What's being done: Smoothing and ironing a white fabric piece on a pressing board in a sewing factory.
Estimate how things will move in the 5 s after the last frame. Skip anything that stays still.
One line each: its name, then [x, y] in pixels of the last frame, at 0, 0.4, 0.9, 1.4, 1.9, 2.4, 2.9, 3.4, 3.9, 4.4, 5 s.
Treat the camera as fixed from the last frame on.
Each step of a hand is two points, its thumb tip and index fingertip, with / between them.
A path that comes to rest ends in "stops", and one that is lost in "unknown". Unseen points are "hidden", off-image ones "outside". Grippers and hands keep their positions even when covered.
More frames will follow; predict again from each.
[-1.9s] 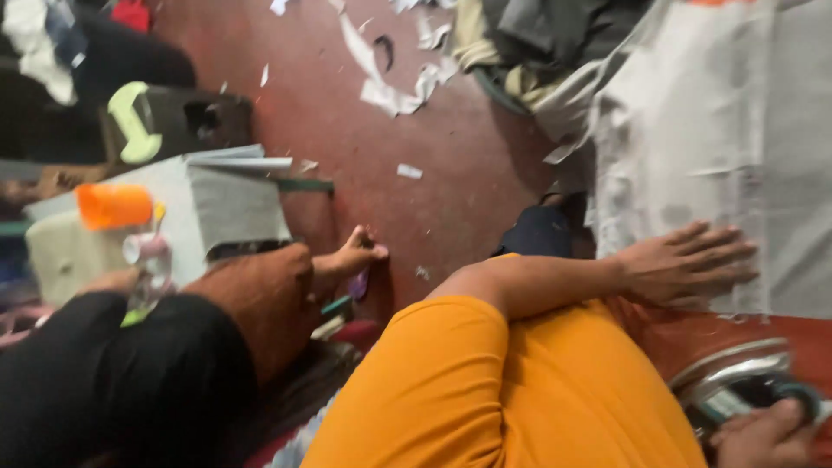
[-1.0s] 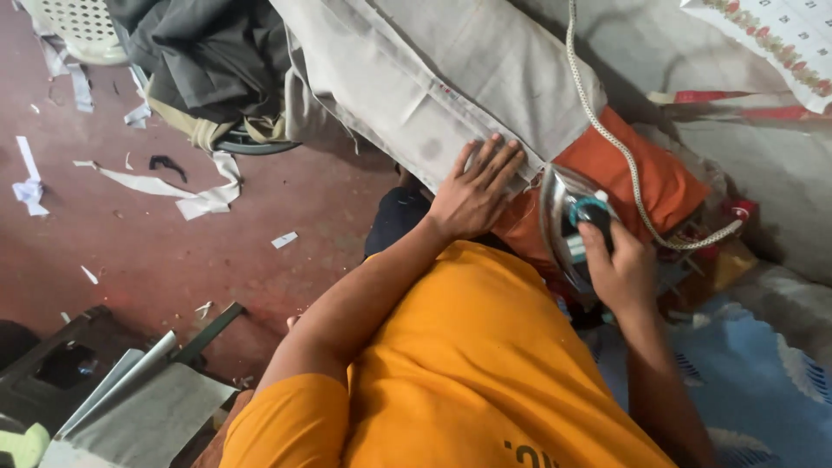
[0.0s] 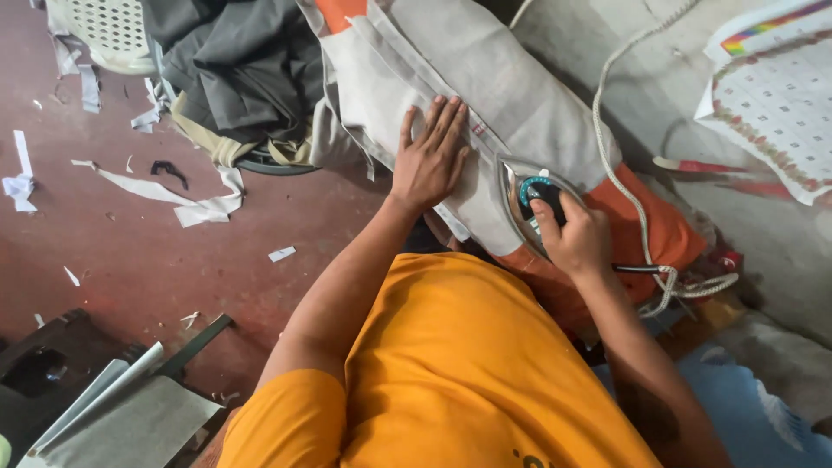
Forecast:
clothes iron with teal dial: [541, 205] [514, 177] [512, 176] [539, 205] [578, 271] [589, 272] [555, 221] [522, 185] [475, 129] [476, 127] [505, 166]
left hand: [471, 147]/[466, 104] [448, 111]/[436, 66] [453, 106]/[417, 53] [501, 180]/[505, 140] [532, 237]/[538, 187] [518, 217]/[522, 181] [488, 172]/[488, 129] [460, 109]/[429, 57] [413, 53]/[372, 0] [412, 46]/outside [458, 139]/[469, 102]
right hand: [535, 204]/[554, 213] [510, 169]/[529, 181] [504, 168]/[521, 178] [525, 199]/[545, 206] [580, 263]/[586, 272] [592, 260]/[595, 241] [554, 208]/[561, 200] [511, 186]/[539, 198] [466, 121]/[479, 130] [463, 117]/[479, 132] [487, 153]/[511, 170]

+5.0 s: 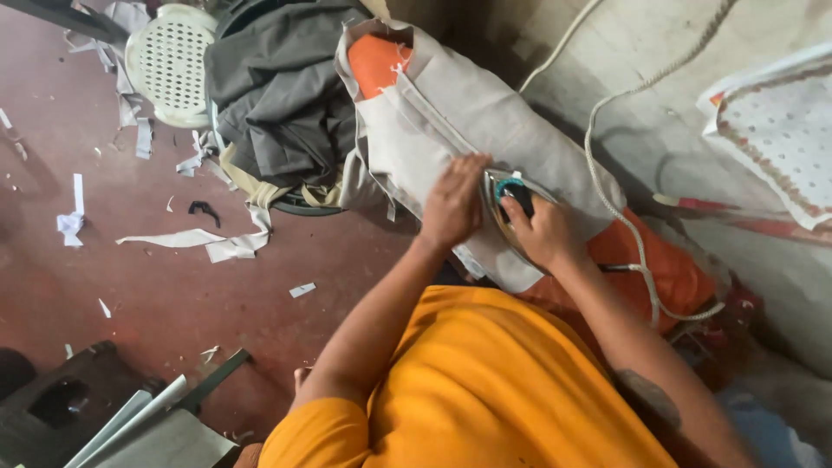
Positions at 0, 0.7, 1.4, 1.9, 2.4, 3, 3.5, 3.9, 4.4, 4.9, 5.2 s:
clothes iron with teal dial: [517, 211] [568, 275] [525, 229] [536, 245] [581, 281] [619, 294] [609, 304] [589, 299] [538, 230] [482, 165] [453, 132]
left hand: [474, 186]/[484, 155] [499, 220]/[493, 177] [470, 164]/[447, 123] [514, 212]/[516, 183] [528, 259]/[536, 217] [551, 284]/[565, 241] [546, 289]/[565, 256] [524, 258]/[523, 212] [484, 199]/[483, 161] [429, 116]/[398, 77] [399, 90]/[379, 63]
right hand: [500, 199]/[523, 214] [563, 264]/[578, 270] [519, 219]/[538, 224] [533, 232]/[543, 233] [581, 263]/[585, 266] [633, 279]/[629, 292] [623, 294]/[621, 301] [591, 286]/[597, 293] [529, 223]/[552, 234] [475, 162]/[492, 167] [444, 125]/[464, 133]

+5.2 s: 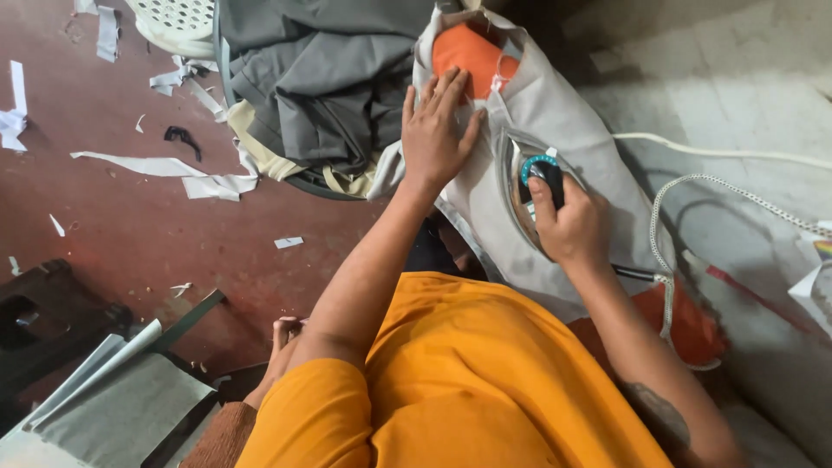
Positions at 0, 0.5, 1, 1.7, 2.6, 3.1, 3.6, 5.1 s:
clothes iron with teal dial: [539, 186] [512, 158] [571, 265] [530, 182] [539, 210] [564, 256] [540, 196] [567, 266]
left hand: [480, 110]/[465, 72] [477, 85]/[463, 93] [501, 126]/[487, 121] [482, 102]/[494, 62] [500, 119]/[469, 99] [503, 115]/[484, 107] [500, 109]/[489, 99] [497, 119]/[488, 106]
right hand: [535, 181]/[548, 186] [508, 137]/[520, 150] [565, 271]/[574, 274] [513, 168]/[535, 189] [530, 195]/[538, 219] [554, 261]/[566, 268] [526, 195]/[538, 202] [559, 264]/[565, 276]

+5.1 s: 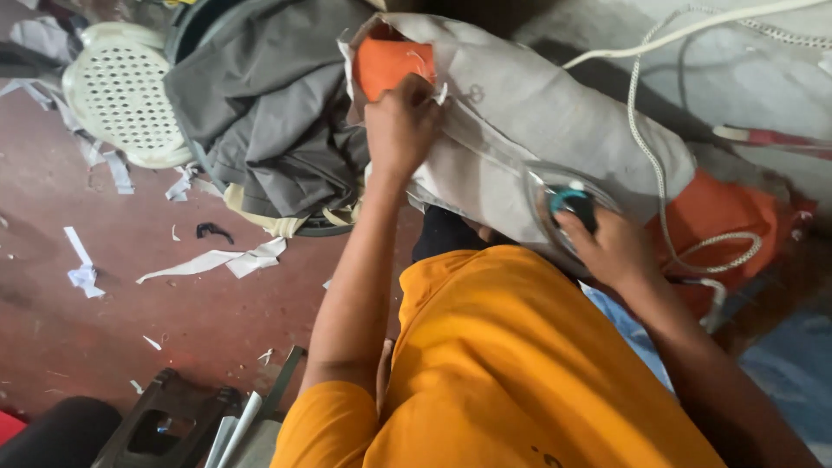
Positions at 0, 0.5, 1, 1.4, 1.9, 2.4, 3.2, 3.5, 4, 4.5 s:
clothes iron with teal dial: [575, 211] [573, 200] [513, 147] [496, 140] [488, 131] [582, 213] [472, 113] [483, 129] [596, 214] [544, 159]
left hand: [439, 104]/[426, 96] [443, 100]/[424, 93] [429, 89]/[413, 80] [395, 71]/[381, 51] [426, 126]/[428, 89] [477, 137]/[432, 82] [380, 98]/[360, 66] [388, 82]/[383, 75] [430, 106]/[409, 103] [428, 88]/[422, 75]
right hand: [563, 214]/[579, 220] [558, 207]/[572, 198] [482, 150]/[509, 162] [473, 138]/[496, 140] [442, 113]/[471, 131] [561, 218]/[590, 221] [435, 104]/[466, 121] [437, 118]/[462, 138] [573, 218]/[598, 220] [500, 159]/[523, 164]

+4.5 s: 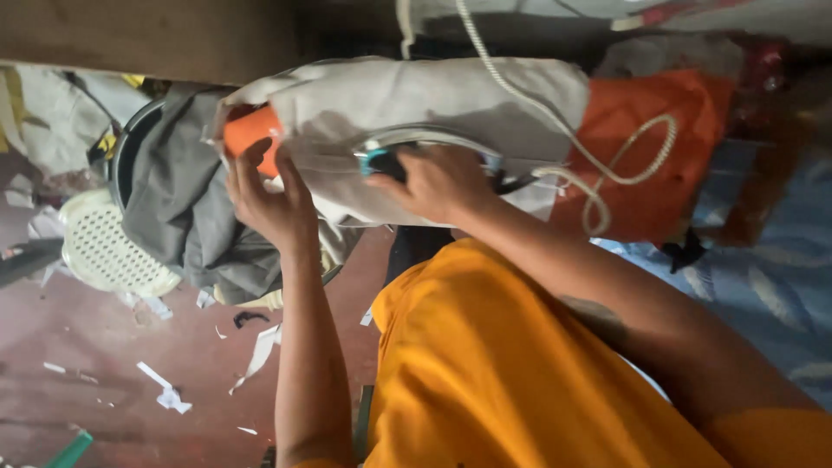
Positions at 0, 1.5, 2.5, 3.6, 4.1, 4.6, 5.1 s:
clothes iron with teal dial: [419, 159] [370, 164] [514, 188] [358, 157] [384, 170] [487, 182] [378, 170]
left hand: [285, 150]/[271, 144] [301, 148]/[252, 130] [316, 155]/[301, 162] [269, 145]/[251, 140] [297, 148]/[279, 165] [305, 146]/[283, 176] [297, 146]/[276, 113]
right hand: [371, 181]/[407, 169] [349, 177]/[377, 159] [503, 197]/[524, 185] [328, 174]/[372, 162] [342, 186]/[389, 187] [471, 197]/[489, 173] [354, 188]/[390, 171]

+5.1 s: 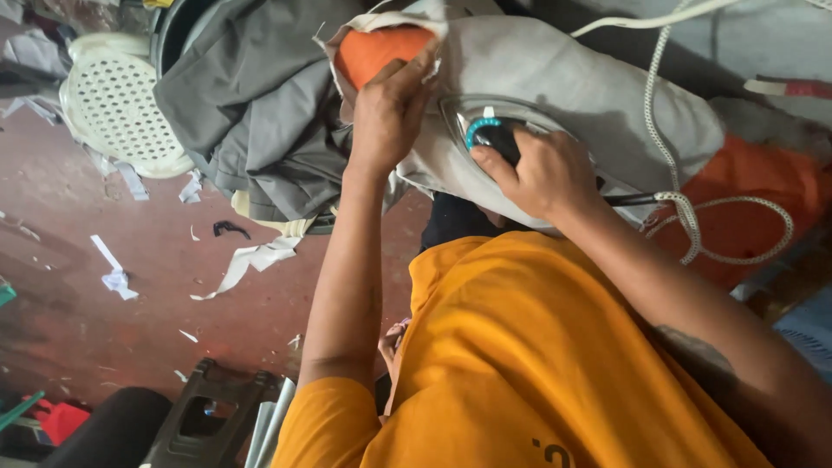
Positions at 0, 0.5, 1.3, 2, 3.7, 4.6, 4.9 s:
clothes iron with teal dial: [504, 143] [458, 116] [550, 172] [582, 153] hidden [792, 332] [792, 332]
white fabric garment piece: [539, 120] [536, 117] [536, 117] [536, 117] [536, 117] [517, 130] [518, 121]
left hand: [429, 83]/[433, 38] [385, 84]/[391, 20] [455, 130]/[443, 90] [463, 122]/[423, 71] [377, 172]/[354, 152] [386, 86]/[335, 48] [396, 138]/[383, 150]
right hand: [479, 153]/[509, 147] [418, 109]/[450, 113] [534, 167]/[549, 170] [535, 149]/[557, 159] unknown

